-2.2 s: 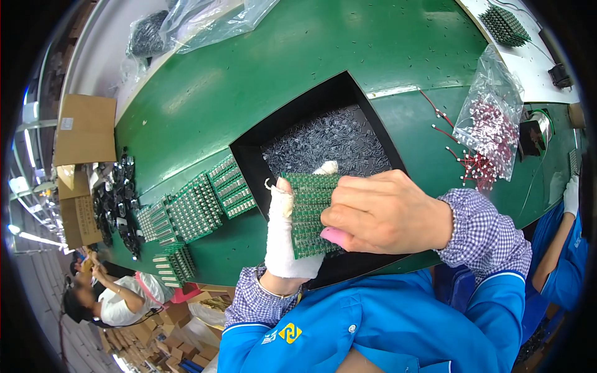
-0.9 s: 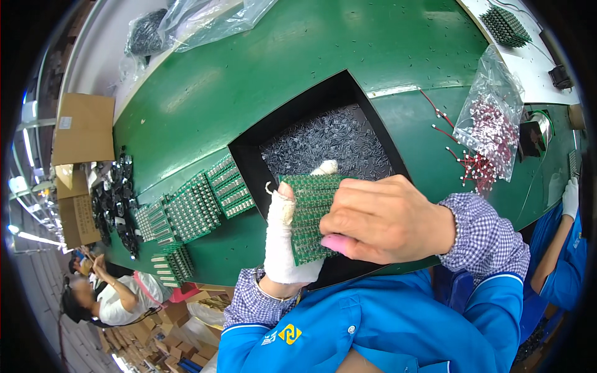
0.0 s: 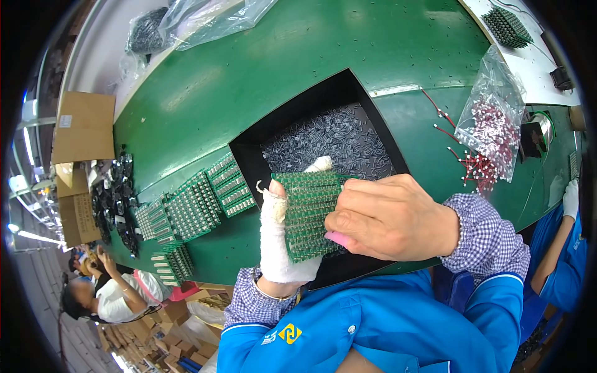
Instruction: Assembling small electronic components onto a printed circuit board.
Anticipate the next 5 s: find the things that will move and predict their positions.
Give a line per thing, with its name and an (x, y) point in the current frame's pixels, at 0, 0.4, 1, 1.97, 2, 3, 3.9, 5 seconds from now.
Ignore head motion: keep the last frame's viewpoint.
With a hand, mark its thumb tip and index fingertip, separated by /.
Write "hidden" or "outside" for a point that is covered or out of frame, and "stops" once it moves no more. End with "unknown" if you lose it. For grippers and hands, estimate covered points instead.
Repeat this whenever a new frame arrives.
green circuit board panel: (312, 214) (310, 214) (307, 216) (302, 214) (303, 214) (312, 215) (317, 216) (342, 214)
left hand: (273, 181)/(318, 160) (274, 182)/(321, 160) (259, 179)/(318, 161) (255, 182)/(311, 160) (256, 182)/(312, 160) (277, 184)/(324, 164) (285, 185)/(325, 163) (372, 228)/(321, 154)
right hand: (345, 225)/(339, 221) (337, 226)/(335, 221) (355, 220)/(352, 217) (350, 226)/(342, 223) (350, 227)/(342, 223) (340, 235)/(335, 232) (333, 240)/(329, 234) (374, 197)/(362, 183)

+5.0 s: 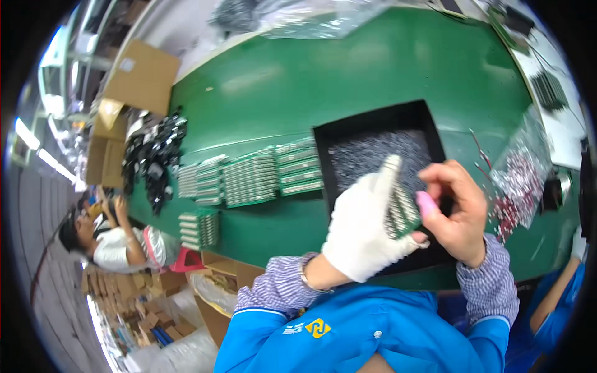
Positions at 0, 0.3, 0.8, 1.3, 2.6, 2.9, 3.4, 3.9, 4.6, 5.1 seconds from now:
green circuit board panel: (401, 211) (412, 237) (409, 207) (184, 245) (199, 224) (202, 225) (201, 224) (190, 231) stops
left hand: (418, 231)/(392, 161) (410, 245)/(418, 185) (420, 259)/(412, 176) (152, 247)/(186, 203) (205, 226)/(177, 206) (212, 232)/(184, 207) (208, 224)/(178, 204) (305, 207)/(274, 144) (312, 190)/(295, 131) (331, 205)/(289, 119)
right hand: (426, 205)/(422, 189) (436, 202)/(434, 183) (437, 196)/(433, 182) (432, 199)/(428, 189) (424, 198)/(421, 192) (423, 200)/(420, 195) (421, 205)/(418, 198) (414, 203)/(412, 194) (409, 211)/(410, 201) (407, 214)/(408, 193)

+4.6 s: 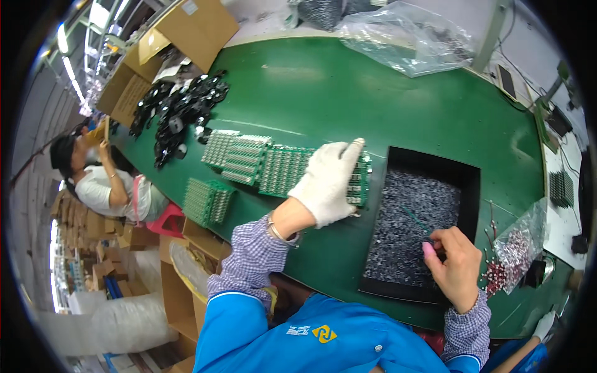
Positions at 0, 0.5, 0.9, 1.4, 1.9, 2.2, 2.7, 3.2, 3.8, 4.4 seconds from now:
green circuit board panel: (356, 178) (366, 177) (435, 246) (432, 258) (431, 267) (440, 257) (445, 251) (445, 252) (450, 250) (449, 249)
left hand: (351, 204)/(360, 144) (375, 225)/(373, 134) (434, 283)/(444, 195) (437, 257)/(436, 215) (431, 244)/(425, 231) (427, 243)/(423, 232) (424, 245)/(420, 232) (418, 243)/(418, 229) (420, 248)/(412, 239) (419, 250)/(412, 242)
right hand: (432, 250)/(437, 242) (432, 252)/(438, 235) (442, 251)/(436, 201) (435, 259)/(423, 220) (437, 263)/(410, 242) (446, 251)/(414, 237) (456, 239)/(418, 229) (463, 234)/(420, 223) (472, 227)/(422, 212) (469, 223)/(425, 209)

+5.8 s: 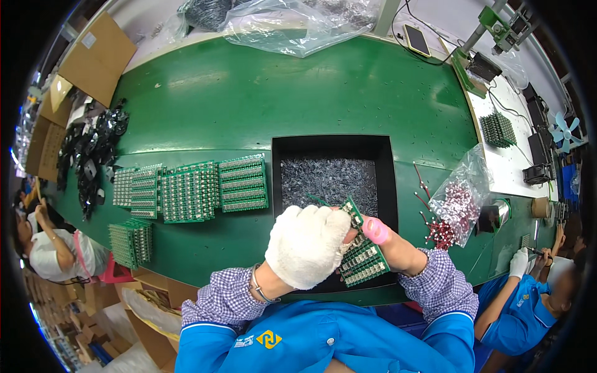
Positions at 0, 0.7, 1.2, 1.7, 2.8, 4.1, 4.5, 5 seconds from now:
green circuit board panel: (360, 248) (356, 250) (353, 249) (357, 248) (362, 228) (365, 229) (366, 226) (364, 224)
left hand: (346, 230)/(340, 220) (344, 232)/(339, 218) (356, 240)/(350, 229) (346, 230)/(345, 214) (350, 241)/(342, 228) (345, 244)/(341, 235) (346, 247)/(337, 236) (356, 248)/(347, 239)
right hand: (357, 222)/(325, 218) (355, 223)/(319, 223) (349, 224)/(316, 217) (352, 222)/(319, 228) (369, 197)/(323, 211) (383, 188)/(327, 200) (388, 184)/(329, 199) (387, 184)/(331, 196)

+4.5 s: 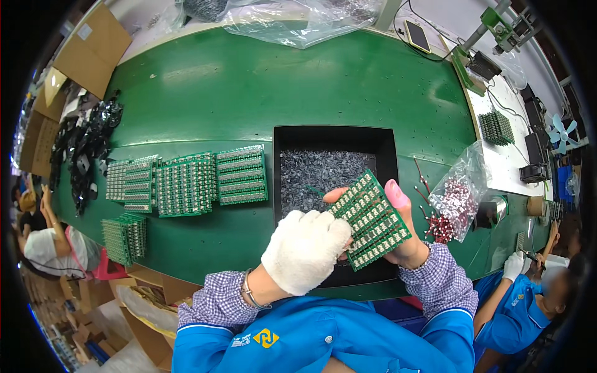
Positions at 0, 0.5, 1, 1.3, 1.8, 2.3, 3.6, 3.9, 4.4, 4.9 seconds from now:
green circuit board panel: (368, 220) (367, 217) (364, 218) (367, 223) (355, 221) (359, 218) (317, 214) (317, 220) (329, 224) (332, 224)
left hand: (348, 241)/(339, 230) (358, 242)/(350, 233) (360, 241)/(354, 231) (360, 247)/(356, 234) (366, 238)/(358, 225) (365, 258)/(356, 242) (296, 195)/(305, 178) (303, 196)/(301, 180) (313, 188)/(312, 179) (316, 187)/(322, 180)

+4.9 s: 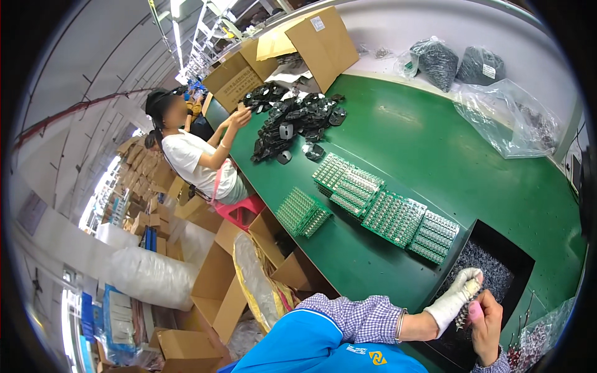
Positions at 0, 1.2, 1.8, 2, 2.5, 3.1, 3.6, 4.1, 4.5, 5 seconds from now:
green circuit board panel: (467, 307) (471, 314) (470, 310) (472, 307) (481, 306) (481, 314) (478, 324) (477, 327) (472, 319) (470, 315)
left hand: (476, 276)/(477, 274) (489, 307)/(485, 297) (484, 331)/(476, 282) (480, 338)/(478, 272) (475, 337)/(495, 269) (476, 339)/(497, 273) (463, 349)/(496, 283) (462, 356)/(494, 289) (462, 354)/(489, 280) (456, 359)/(481, 282)
right hand: (471, 305)/(471, 312) (488, 298)/(482, 316) (489, 304)/(482, 318) (488, 306)/(481, 322) (490, 306)/(478, 322) (492, 307)/(479, 317) (495, 304)/(480, 306) (499, 302)/(482, 303) (494, 297)/(479, 310) (491, 298)/(479, 311)

